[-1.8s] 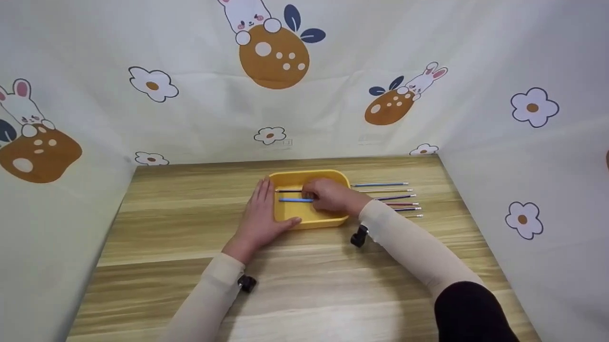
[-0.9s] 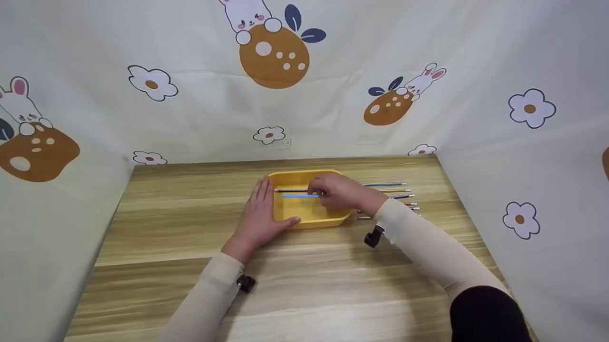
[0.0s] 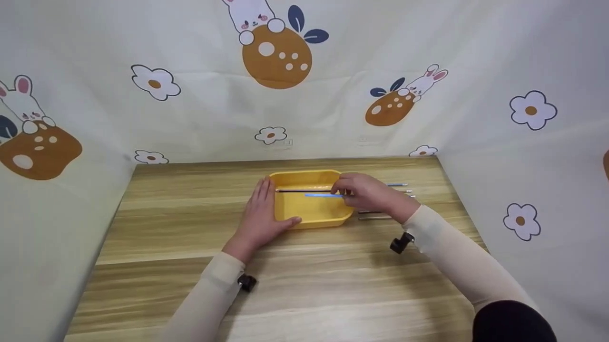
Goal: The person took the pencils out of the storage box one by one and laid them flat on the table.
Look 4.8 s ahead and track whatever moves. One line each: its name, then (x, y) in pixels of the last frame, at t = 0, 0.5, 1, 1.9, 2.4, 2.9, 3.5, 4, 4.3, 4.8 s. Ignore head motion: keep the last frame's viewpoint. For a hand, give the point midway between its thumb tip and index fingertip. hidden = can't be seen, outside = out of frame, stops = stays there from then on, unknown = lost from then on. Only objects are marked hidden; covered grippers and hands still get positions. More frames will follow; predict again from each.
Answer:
light blue pencil: (336, 196) (356, 198) (370, 202) (389, 213) (390, 217) (393, 221) stops
right hand: (335, 198) (350, 204) (368, 206) (384, 215) (389, 220) (389, 225) stops

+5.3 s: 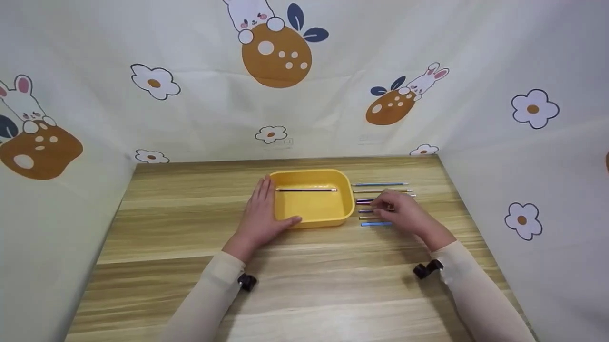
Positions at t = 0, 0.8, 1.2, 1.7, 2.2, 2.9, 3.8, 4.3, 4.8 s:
dark blue striped pencil: (306, 190) (306, 190) (306, 190) (307, 190) (306, 193) (306, 195) (307, 195) (310, 195) (324, 194)
right hand: (369, 213) (316, 191) (307, 191) (306, 194) (308, 197) (308, 201) (309, 200) (314, 199) (330, 199)

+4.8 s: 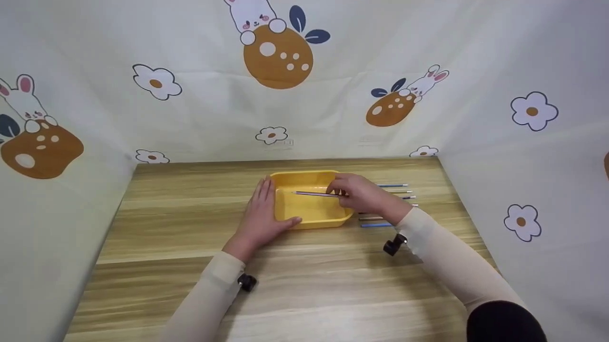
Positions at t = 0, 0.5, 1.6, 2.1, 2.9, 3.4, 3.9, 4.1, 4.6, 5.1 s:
dark blue striped pencil: (324, 195) (339, 193) (370, 204) (384, 213) (392, 224) (394, 229) stops
right hand: (330, 199) (344, 198) (379, 211) (390, 217) (398, 227) (399, 232) stops

